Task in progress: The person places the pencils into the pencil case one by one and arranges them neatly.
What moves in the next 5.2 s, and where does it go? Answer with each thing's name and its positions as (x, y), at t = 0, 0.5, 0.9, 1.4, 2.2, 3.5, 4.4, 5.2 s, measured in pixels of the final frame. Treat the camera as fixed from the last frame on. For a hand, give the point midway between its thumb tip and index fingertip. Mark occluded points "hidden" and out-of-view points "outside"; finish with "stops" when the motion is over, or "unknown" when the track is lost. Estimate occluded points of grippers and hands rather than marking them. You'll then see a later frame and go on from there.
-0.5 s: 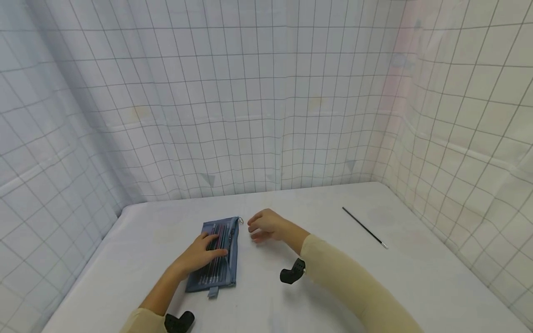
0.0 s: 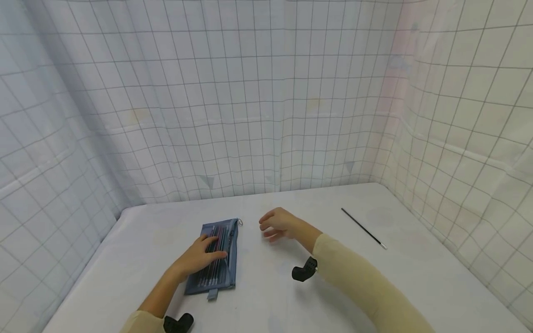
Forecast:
thin black pencil: (363, 228) (363, 228) (363, 228) (363, 228) (363, 228) (363, 228) (346, 226) (325, 229)
right hand: (251, 225) (265, 222) (278, 219) (301, 211) (333, 208) (348, 222) (331, 217) (312, 218)

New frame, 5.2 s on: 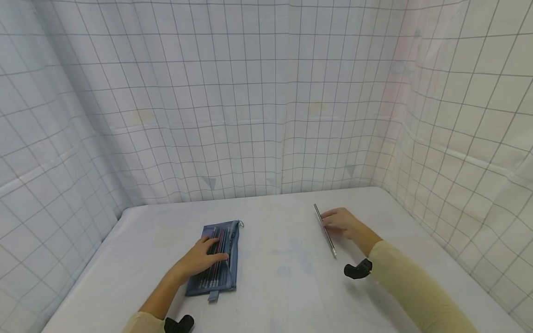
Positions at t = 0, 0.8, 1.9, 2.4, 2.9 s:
thin black pencil: (326, 231) (300, 236) (266, 243) (250, 250) (244, 255)
right hand: (313, 221) (288, 226) (254, 232) (239, 239) (232, 241)

